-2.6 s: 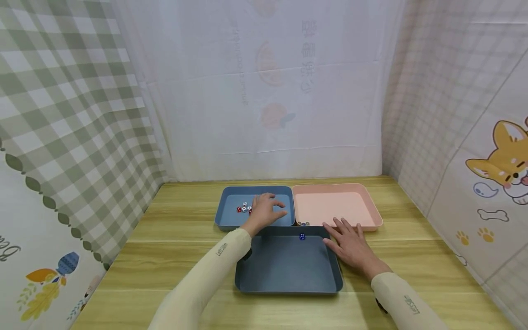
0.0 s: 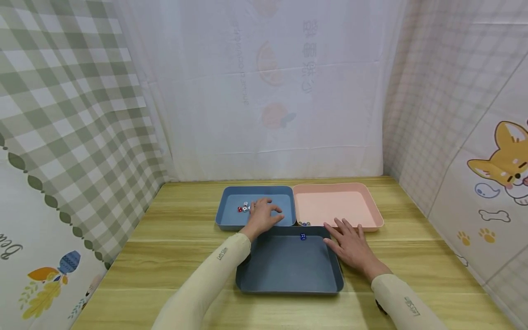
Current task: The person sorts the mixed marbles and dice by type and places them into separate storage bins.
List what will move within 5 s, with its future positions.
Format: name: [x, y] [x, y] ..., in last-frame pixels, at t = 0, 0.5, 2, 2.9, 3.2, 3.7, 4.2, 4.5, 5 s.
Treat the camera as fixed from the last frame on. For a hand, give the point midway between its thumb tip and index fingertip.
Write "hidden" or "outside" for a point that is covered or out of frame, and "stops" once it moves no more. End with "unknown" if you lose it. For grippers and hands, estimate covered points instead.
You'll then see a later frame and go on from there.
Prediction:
blue die: [303, 237] [303, 237] [303, 237] [306, 238] [306, 239] [303, 231] [278, 204] [267, 201] [264, 212]
left hand: [288, 216] [285, 213] [308, 240] [311, 242] [312, 243] [309, 234] [285, 207] [272, 204] [269, 197]

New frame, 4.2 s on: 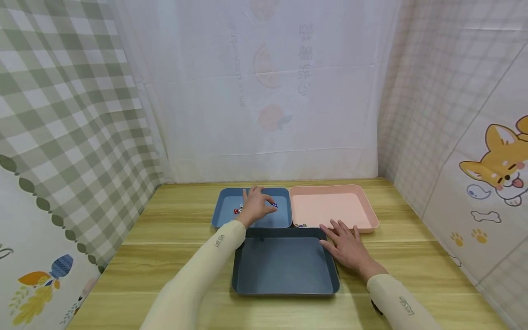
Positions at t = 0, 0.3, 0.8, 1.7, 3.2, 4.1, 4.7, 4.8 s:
blue die: [275, 205] [263, 202] [260, 213] stops
left hand: [281, 209] [269, 206] [265, 199] [250, 218] unknown

